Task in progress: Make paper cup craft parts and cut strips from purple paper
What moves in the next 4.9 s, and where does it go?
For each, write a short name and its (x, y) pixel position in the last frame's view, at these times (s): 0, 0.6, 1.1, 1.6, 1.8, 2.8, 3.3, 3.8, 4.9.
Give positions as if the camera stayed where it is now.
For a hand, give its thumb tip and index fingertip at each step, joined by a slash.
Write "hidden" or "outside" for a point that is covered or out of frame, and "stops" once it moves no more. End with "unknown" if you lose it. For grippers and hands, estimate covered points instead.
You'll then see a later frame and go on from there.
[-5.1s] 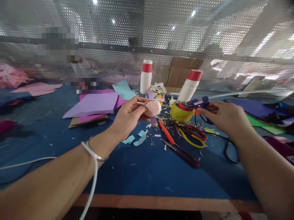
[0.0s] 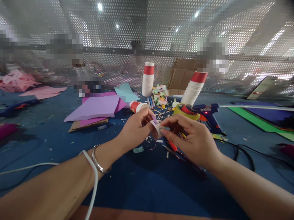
white paper cup base craft piece: (155, 130) (155, 131) (156, 128) (157, 127) (155, 122) (156, 121) (155, 122) hidden hidden
dark blue hot glue gun: (206, 111) (206, 111) (206, 111) (206, 111) (206, 111) (206, 109) (208, 102) (201, 108) (199, 110)
small light blue paper strip: (162, 128) (160, 127) (162, 121) (157, 118) (153, 114) (151, 113) (150, 115) hidden hidden
left hand: (155, 125)/(154, 122) (156, 127)/(155, 122) (159, 129)/(154, 123) (159, 131)/(151, 126) (158, 126)/(149, 124) (158, 125)/(148, 124) (157, 126)/(144, 124) unknown
right hand: (162, 130)/(161, 127) (159, 130)/(159, 127) (160, 130)/(163, 115) (167, 122)/(167, 117) (182, 116)/(184, 117) (199, 115)/(210, 119) (201, 116)/(213, 118) (197, 122)/(208, 125) (195, 123)/(203, 125)

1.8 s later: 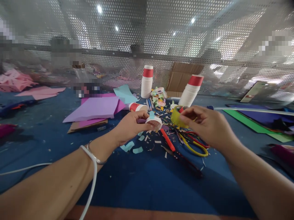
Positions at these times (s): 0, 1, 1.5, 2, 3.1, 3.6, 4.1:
dark blue hot glue gun: (209, 108) (202, 111) (203, 105) (197, 111) stops
right hand: (180, 117)/(181, 118) (196, 117)/(206, 121) (197, 118)/(208, 120) (193, 124)/(204, 127) (192, 124)/(200, 126) stops

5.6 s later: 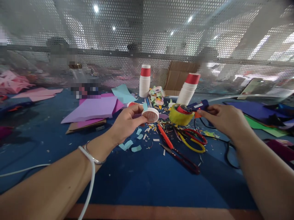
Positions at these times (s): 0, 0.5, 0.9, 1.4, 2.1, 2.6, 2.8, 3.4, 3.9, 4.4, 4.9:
white paper cup base craft piece: (151, 115) (150, 115) (150, 113) (146, 109) (148, 111) (153, 118) (153, 121) (157, 125) (158, 126) (158, 125) (157, 122)
small light blue paper strip: (145, 106) (145, 106) (144, 104) (139, 101) (141, 103) (146, 110) (147, 113) (151, 119) (151, 120) (151, 120) (150, 117)
small light blue paper strip: (139, 131) (139, 131) (139, 131) (139, 131) (139, 132) (169, 112) (172, 112) (166, 123) (166, 123) (167, 122) (166, 115)
left hand: (151, 118)/(146, 117) (151, 119)/(147, 117) (149, 117)/(145, 115) (147, 113)/(139, 113) (149, 115)/(142, 114) (153, 122)/(148, 120) (154, 125)/(151, 123) (159, 131)/(153, 128) (159, 131)/(156, 128) (160, 130)/(156, 127) (158, 128)/(153, 126)
right hand: (199, 112)/(204, 113) (204, 110)/(209, 112) (166, 124)/(164, 126) (143, 131)/(136, 130) (144, 132)/(140, 133) (168, 113)/(168, 114) (171, 110)/(173, 109) (162, 121)/(165, 118) (162, 121)/(164, 119) (163, 120)/(163, 118) (160, 122)/(160, 117)

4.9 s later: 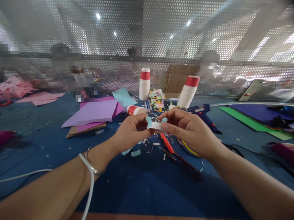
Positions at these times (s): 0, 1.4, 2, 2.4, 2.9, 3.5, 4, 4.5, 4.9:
white paper cup base craft piece: (156, 126) (157, 128) (157, 128) (156, 123) (156, 127) (152, 124) stops
small light blue paper strip: (164, 121) (166, 122) (166, 121) (159, 115) (156, 119) (146, 117) (142, 117) (140, 121) hidden
left hand: (157, 133)/(152, 131) (157, 134)/(154, 131) (157, 134)/(152, 132) (158, 130)/(154, 126) (161, 130)/(152, 127) (156, 130)/(150, 125) (157, 131)/(152, 121) (155, 130)/(147, 124) (157, 129)/(149, 124)
right hand: (159, 127)/(159, 121) (159, 126)/(163, 131) (160, 126)/(163, 131) (158, 129)/(161, 124) (157, 129)/(160, 130) (159, 126)/(160, 124) (168, 119)/(169, 121) (200, 109)/(203, 113) (196, 116)/(209, 119)

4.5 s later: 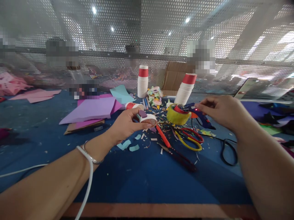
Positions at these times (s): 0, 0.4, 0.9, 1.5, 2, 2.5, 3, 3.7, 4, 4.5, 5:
dark blue hot glue gun: (195, 109) (198, 107) (195, 105) (196, 95) (185, 102) (185, 102) (185, 103) (185, 102) (189, 97) (199, 99) (192, 105)
left hand: (153, 125)/(145, 120) (155, 124)/(147, 120) (155, 125)/(146, 121) (155, 124)/(153, 121) (154, 127)/(152, 125) (154, 127)/(149, 126) (153, 128)/(149, 127) (155, 127)/(147, 128) (155, 126)/(149, 123) (156, 125)/(153, 123) (157, 126)/(153, 123)
right hand: (196, 106)/(199, 110) (192, 112)/(204, 116) (189, 112)/(197, 111) (190, 107)/(200, 107) (180, 114)/(186, 113) (181, 114)/(193, 115) (182, 114)/(193, 115) (184, 114)/(197, 113) (186, 108)/(196, 109) (195, 107)/(203, 107) (188, 110)/(194, 108)

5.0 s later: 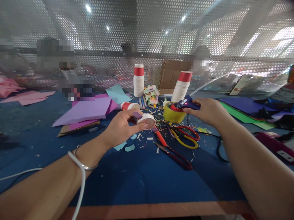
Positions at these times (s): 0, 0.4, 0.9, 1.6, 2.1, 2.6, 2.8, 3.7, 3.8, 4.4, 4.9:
white paper cup base craft piece: (146, 121) (144, 116) (138, 110) (140, 110) (140, 111) (142, 111) (142, 111) (142, 111) (139, 111) (142, 118) (145, 127)
small light blue paper strip: (134, 137) (134, 137) (134, 137) (134, 137) hidden hidden hidden hidden hidden (151, 120) (151, 125)
left hand: (151, 125)/(148, 123) (148, 119)/(143, 118) (141, 112)/(138, 112) (144, 114)/(139, 111) (144, 114)/(139, 112) (144, 115)/(140, 112) (145, 115)/(140, 113) (145, 116)/(141, 113) (143, 115)/(139, 111) (143, 121)/(142, 121) (147, 129)/(145, 128)
right hand: (183, 108)/(189, 106) (170, 111)/(168, 113) (135, 138)/(136, 135) (134, 140)/(135, 137) (134, 140)/(129, 138) (134, 141)/(130, 139) (133, 141)/(131, 140) (136, 141)/(134, 142) (140, 140)/(137, 141) (157, 123)/(152, 125) (154, 128)/(152, 127)

